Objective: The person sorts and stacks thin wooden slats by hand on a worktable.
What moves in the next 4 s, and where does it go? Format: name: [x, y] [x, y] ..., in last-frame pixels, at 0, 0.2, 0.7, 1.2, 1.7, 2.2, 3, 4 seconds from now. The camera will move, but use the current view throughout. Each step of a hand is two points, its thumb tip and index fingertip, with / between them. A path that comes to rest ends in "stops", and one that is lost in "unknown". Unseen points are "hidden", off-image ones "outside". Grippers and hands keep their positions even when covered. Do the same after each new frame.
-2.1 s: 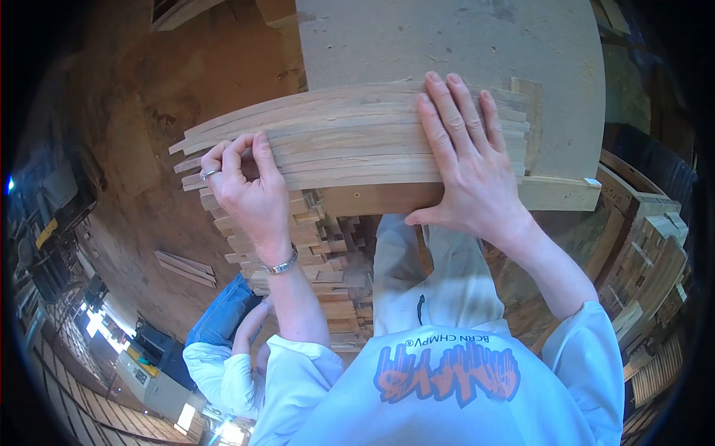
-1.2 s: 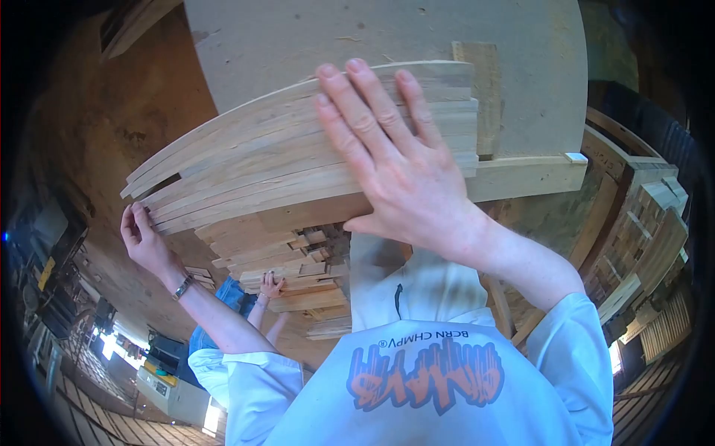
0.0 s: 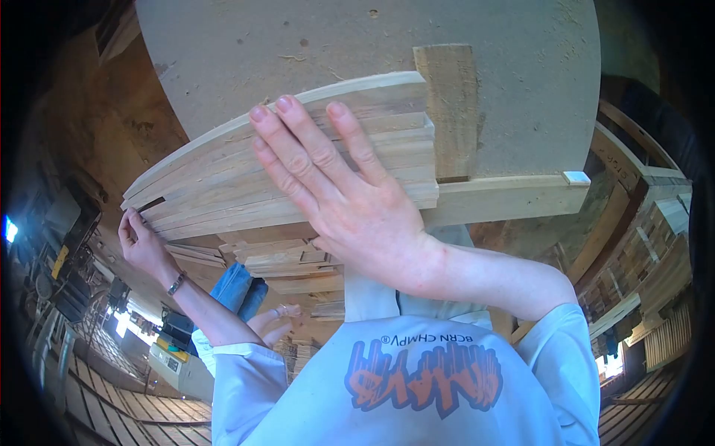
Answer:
bundle of pale wooden slats: [288, 162] [286, 163] [244, 176] [224, 190] [198, 208] [161, 136] hidden hidden
sliding saw table board: [363, 42] [363, 42] [363, 42] [363, 42] [360, 27] outside hidden hidden
left hand: [130, 211]/[130, 209] [130, 210]/[130, 209] [125, 205]/[124, 199] [130, 197]/[124, 195] [134, 215]/[120, 197] [109, 163]/[108, 147] unknown
right hand: [316, 199]/[265, 145] [323, 222]/[268, 145] [331, 240]/[261, 139] [329, 234]/[248, 145] [319, 240]/[221, 157] [275, 179]/[148, 51] unknown

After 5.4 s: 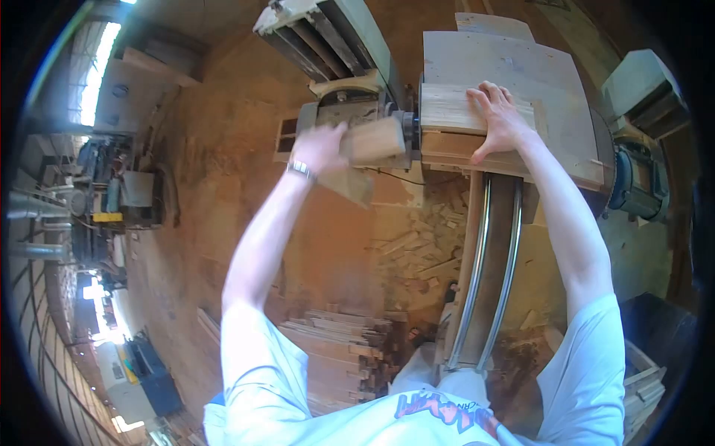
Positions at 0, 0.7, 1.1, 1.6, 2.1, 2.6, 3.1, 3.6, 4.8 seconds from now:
bundle of pale wooden slats: [469, 111] [457, 307] [440, 444] outside outside outside outside hidden outside
sliding saw table board: [505, 91] [508, 222] [498, 333] [481, 334] stops
bunch of short wooden offcuts: [363, 143] hidden hidden [536, 435] hidden hidden hidden hidden hidden
left hand: [343, 165]/[341, 135] [350, 403]/[340, 380] [313, 414]/[302, 398] outside unknown
right hand: [477, 155]/[471, 91] [465, 327]/[469, 280] outside/[468, 435] outside outside outside outside unknown

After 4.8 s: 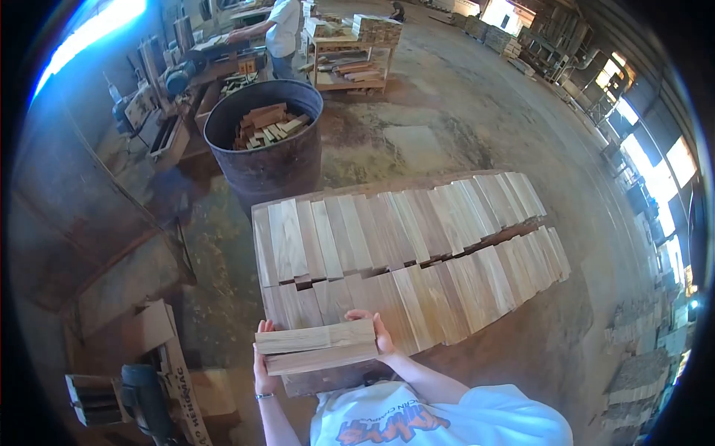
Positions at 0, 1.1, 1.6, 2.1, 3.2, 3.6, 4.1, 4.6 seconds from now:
small bunch of long wooden slats: hidden [526, 445] [526, 445] [526, 445] [526, 445] outside [519, 441] [520, 431]
left hand: [255, 345]/[264, 322] [531, 384]/[532, 380] [571, 424]/[572, 423] [568, 431]/[570, 431] [532, 435]/[535, 431] [523, 439]/[527, 431] [524, 443]/[518, 439] [527, 419]/[523, 420]
right hand: [377, 314]/[350, 312] [524, 406]/[521, 400] outside outside [496, 425]/[474, 437] [496, 425]/[473, 438] [494, 422]/[470, 434] [495, 442]/[477, 443]

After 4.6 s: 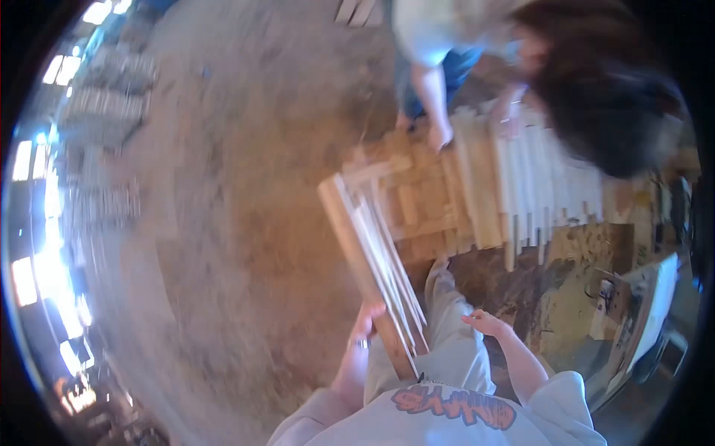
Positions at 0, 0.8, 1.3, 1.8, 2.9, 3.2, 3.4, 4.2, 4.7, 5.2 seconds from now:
small bunch of long wooden slats: [374, 273] hidden hidden outside hidden hidden hidden hidden hidden hidden
right hand: [461, 321]/[475, 314] outside outside outside outside [462, 437]/[460, 433] [466, 426]/[464, 422] [576, 298]/[574, 301] [565, 198]/[569, 190] [531, 184]/[548, 174]

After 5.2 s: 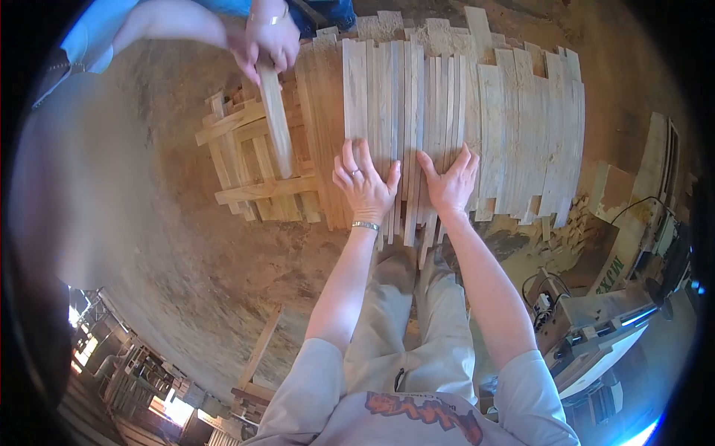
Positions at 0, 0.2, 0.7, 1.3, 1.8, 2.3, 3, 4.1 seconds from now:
left hand: [396, 164]/[362, 142] [396, 163]/[362, 141] [401, 171]/[357, 144] [404, 177]/[343, 142] [392, 173]/[317, 146] [374, 158]/[322, 145] [329, 154]/[327, 149] [399, 152]/[345, 125]

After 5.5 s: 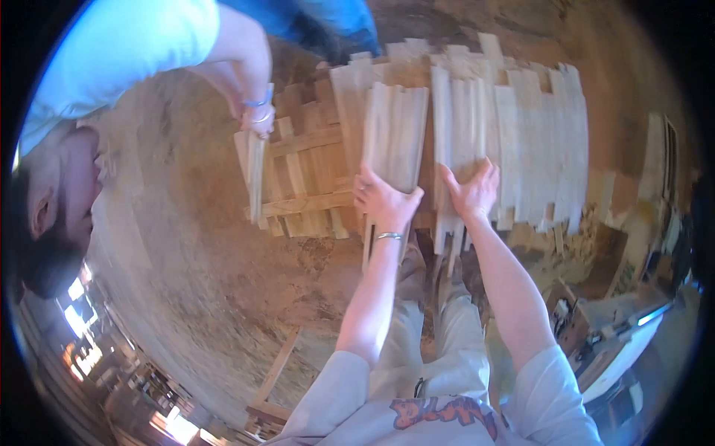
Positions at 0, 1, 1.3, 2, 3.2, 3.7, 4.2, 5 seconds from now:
bundle of uneven-length wooden slats: [392, 162] [586, 344] [638, 359] [628, 353] [622, 348] [634, 348] [622, 351] [621, 342]
left hand: [416, 193]/[360, 165] [556, 404]/[614, 362] [638, 378]/[662, 371] [643, 361]/[654, 362] [653, 335]/[649, 318] [663, 329]/[669, 319] [655, 334]/[657, 328] [676, 293]/[682, 279]
right hand: [442, 168]/[487, 158] [499, 352]/[500, 340] [550, 382]/[552, 367] [641, 358]/[643, 358] [634, 364]/[639, 363] stops

